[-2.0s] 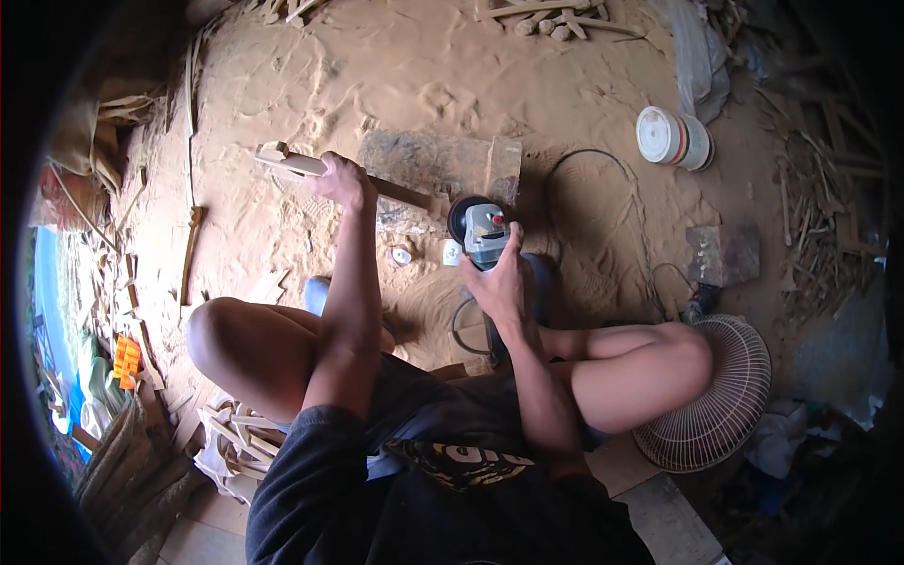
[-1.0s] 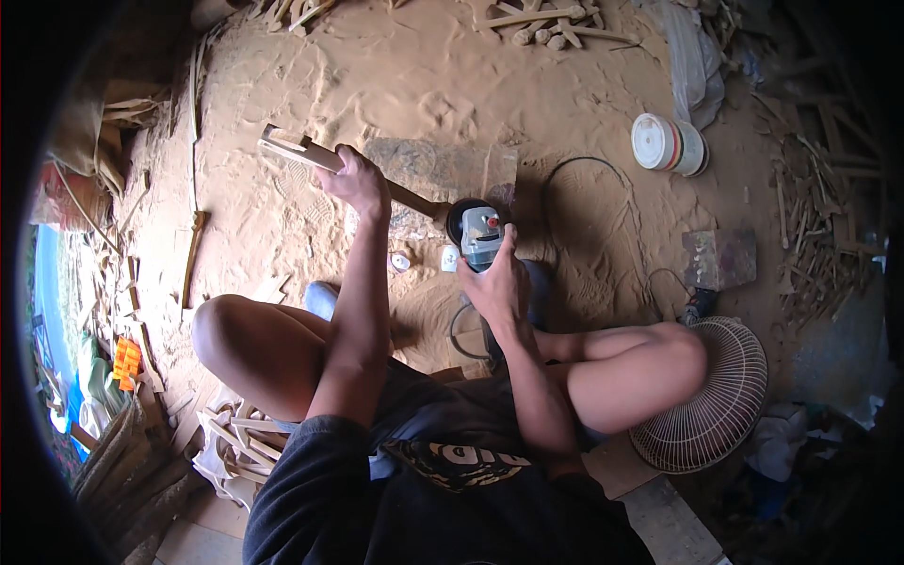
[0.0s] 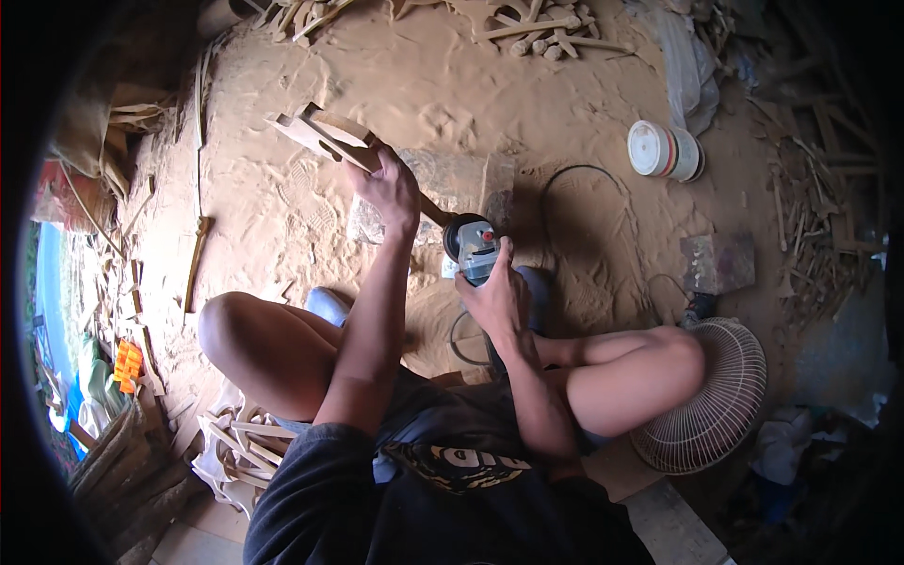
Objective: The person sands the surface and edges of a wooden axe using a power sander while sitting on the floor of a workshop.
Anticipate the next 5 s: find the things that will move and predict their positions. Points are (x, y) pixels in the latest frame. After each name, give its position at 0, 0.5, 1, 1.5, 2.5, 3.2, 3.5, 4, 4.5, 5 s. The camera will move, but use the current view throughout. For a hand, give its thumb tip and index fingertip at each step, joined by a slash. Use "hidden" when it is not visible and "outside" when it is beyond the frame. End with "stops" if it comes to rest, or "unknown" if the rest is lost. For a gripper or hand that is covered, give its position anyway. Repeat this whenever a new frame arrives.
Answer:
wooden axe: (367, 161) (374, 158) (372, 158) (379, 162) (384, 167) (372, 171) (372, 173) (373, 175) (361, 203) (353, 190)
power sander (angle grinder): (480, 268) (483, 271) (483, 273) (490, 265) (485, 266) (502, 264) (495, 265) (501, 265) (509, 265) (483, 256)
left hand: (377, 143)/(371, 146) (390, 140)/(382, 140) (386, 141)/(376, 141) (390, 142)/(384, 149) (392, 146)/(386, 153) (384, 153)/(384, 162) (386, 158)/(386, 165) (386, 160)/(385, 168) (355, 184)/(366, 192) (363, 178)/(374, 186)
right hand: (464, 276)/(509, 239) (467, 280)/(512, 242) (468, 285)/(512, 247) (471, 268)/(519, 236) (466, 275)/(514, 238) (480, 263)/(531, 238) (475, 265)/(526, 237) (481, 271)/(531, 242) (484, 267)/(535, 237) (465, 267)/(510, 222)

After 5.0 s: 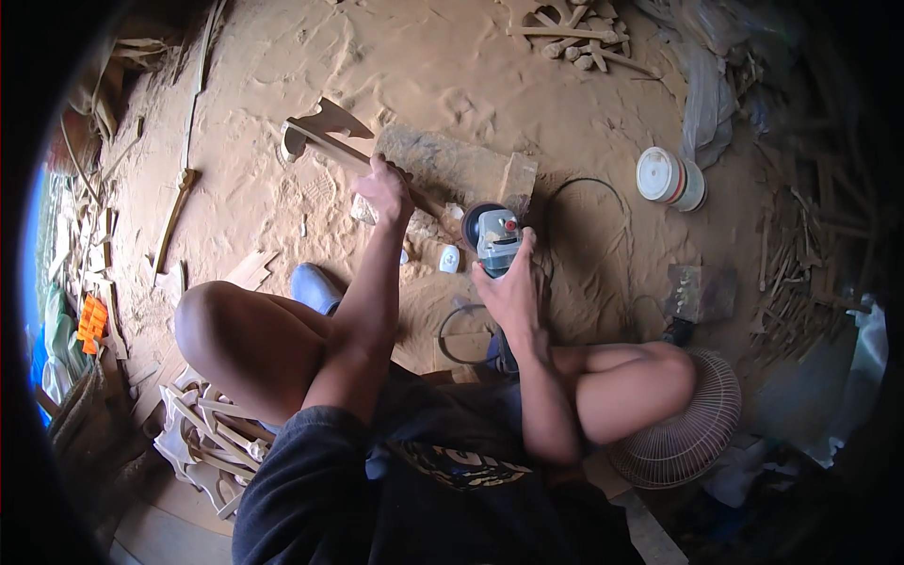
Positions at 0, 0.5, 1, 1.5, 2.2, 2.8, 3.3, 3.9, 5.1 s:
wooden axe: (367, 165) (376, 161) (385, 147) (393, 146) (392, 146) (355, 186) (335, 218) (326, 205) (323, 217)
power sander (angle grinder): (499, 260) (510, 260) (508, 255) (509, 255) (506, 257) (532, 263) (509, 264) (468, 249) (459, 241)
left hand: (380, 154)/(391, 165) (389, 149)/(397, 161) (404, 143)/(407, 151) (411, 140)/(413, 147) (412, 140)/(411, 146) (349, 165)/(357, 172) (314, 208)/(326, 211) (317, 190)/(330, 195) (312, 202)/(323, 203)
right hand: (479, 268)/(531, 230) (491, 264)/(543, 232) (484, 258)/(537, 224) (488, 260)/(538, 227) (487, 257)/(537, 226) (510, 255)/(556, 234) (471, 262)/(525, 228) (443, 244)/(486, 212) (433, 241)/(479, 206)

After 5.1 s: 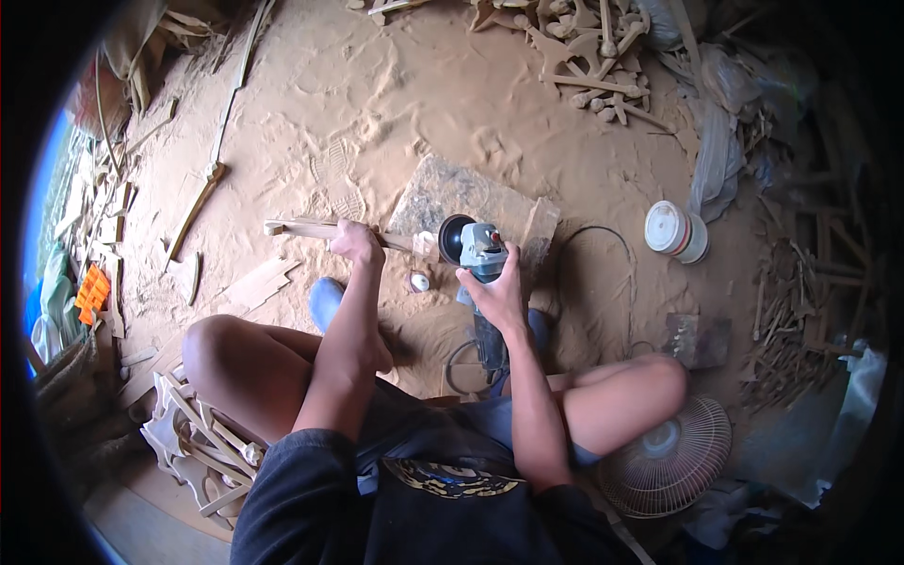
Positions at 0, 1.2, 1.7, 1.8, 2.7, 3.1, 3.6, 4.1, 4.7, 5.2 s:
wooden axe: (350, 234) (335, 258) (358, 235) (352, 236) (329, 235) (331, 236) (329, 247) (320, 232) (342, 214) (358, 232)
power sander (angle grinder): (484, 275) (508, 290) (508, 296) (507, 302) (487, 320) (489, 318) (481, 322) (498, 324) (530, 322) (517, 322)
left hand: (342, 218)/(352, 221) (348, 239)/(353, 240) (363, 216)/(363, 225) (359, 216)/(359, 230) (345, 215)/(347, 229) (345, 217)/(347, 228) (347, 222)/(350, 232) (343, 212)/(341, 229) (343, 203)/(346, 218) (361, 214)/(370, 222)
right hand: (461, 272)/(505, 244) (510, 272)/(528, 256) (477, 301)/(521, 262) (474, 312)/(523, 266) (459, 335)/(508, 278) (458, 332)/(508, 279) (450, 333)/(503, 282) (467, 337)/(519, 284) (493, 327)/(553, 282) (487, 327)/(543, 283)

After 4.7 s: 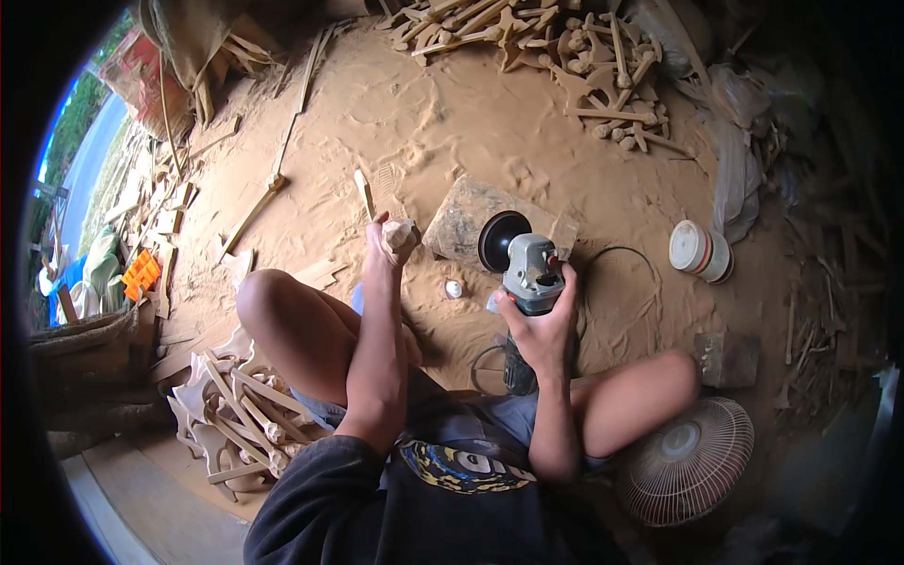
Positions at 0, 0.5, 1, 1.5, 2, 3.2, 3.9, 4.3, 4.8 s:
wooden axe: (383, 220) (396, 237) (396, 240) (396, 244) (394, 233) (369, 209) (366, 212) (380, 180) (405, 198)
power sander (angle grinder): (531, 292) (520, 294) (503, 295) (498, 295) (501, 294) (495, 299) (490, 299) (618, 308) (677, 351)
left hand: (384, 212)/(386, 224) (399, 224)/(406, 228) (411, 237)/(411, 237) (418, 238)/(421, 236) (409, 229)/(409, 234) (385, 207)/(388, 217) (383, 208)/(388, 218) (383, 187)/(386, 197) (409, 213)/(416, 218)
right hand: (498, 295)/(551, 260) (494, 297)/(543, 262) (476, 304)/(526, 262) (471, 305)/(519, 263) (476, 304)/(524, 264) (470, 310)/(517, 266) (472, 310)/(518, 270) (607, 297)/(650, 265) (727, 352)/(707, 309)

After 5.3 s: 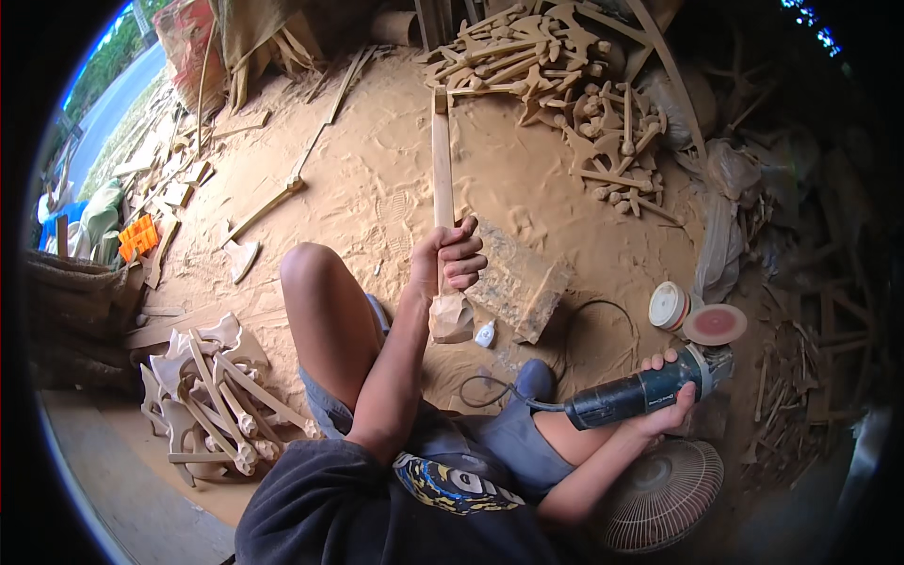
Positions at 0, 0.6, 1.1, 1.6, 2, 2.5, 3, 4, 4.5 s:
wooden axe: (445, 212) (436, 210) (416, 219) (423, 217) (475, 246) (493, 226) (511, 210) (506, 202) (498, 201)
power sander (angle grinder): (655, 387) (598, 367) (521, 356) (563, 350) (626, 349) (592, 318) (527, 290) (524, 273) (538, 282)
left hand: (455, 226)/(454, 238) (447, 212)/(451, 224) (433, 214)/(429, 226) (440, 216)/(439, 228) (482, 231)/(499, 242) (500, 201)/(467, 198) (521, 181)/(480, 191) (521, 184)/(482, 196) (491, 152)/(458, 173)
right hand: (692, 389)/(682, 352) (578, 360)/(625, 337) (487, 365)/(546, 324) (535, 349)/(589, 325) (620, 332)/(666, 320) (586, 302)/(603, 291) (517, 278)/(547, 271) (508, 266)/(552, 258) (520, 272)/(562, 263)

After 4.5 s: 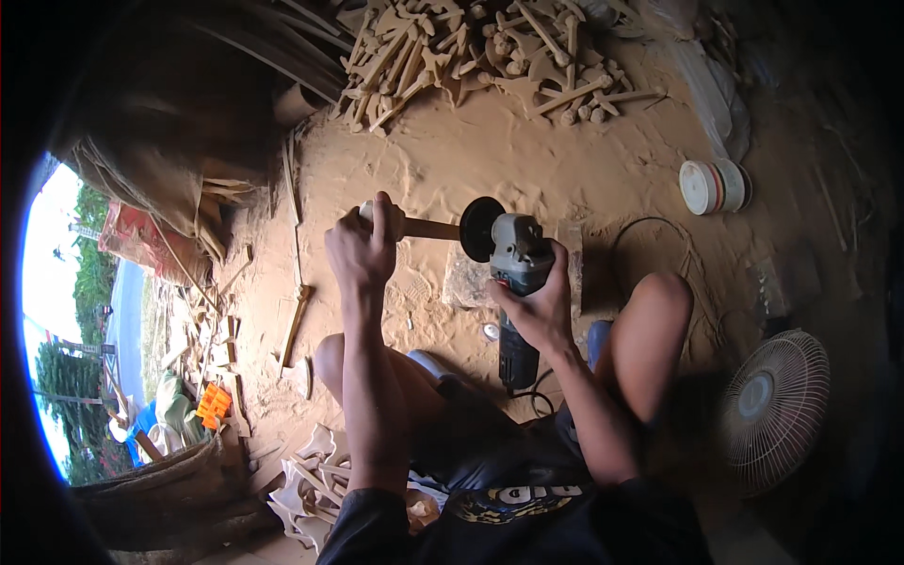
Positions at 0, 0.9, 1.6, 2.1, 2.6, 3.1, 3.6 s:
wooden axe: (428, 229) (409, 125) (333, 225) (382, 228) (384, 247) (329, 289) (405, 271)
power sander (angle grinder): (518, 280) (680, 266) (663, 269) (648, 265) (652, 265) (654, 273) (659, 276)
left hand: (383, 195)/(378, 229) (452, 253)/(464, 215) (339, 224)/(381, 250) (409, 210)/(412, 232) (400, 235)/(398, 244) (319, 330)/(332, 313) (441, 289)/(430, 271)
right hand: (491, 284)/(536, 241) (713, 243)/(683, 224) (688, 242)/(657, 229) (670, 237)/(645, 223) (676, 234)/(649, 223) (690, 244)/(653, 227) (695, 250)/(662, 225)

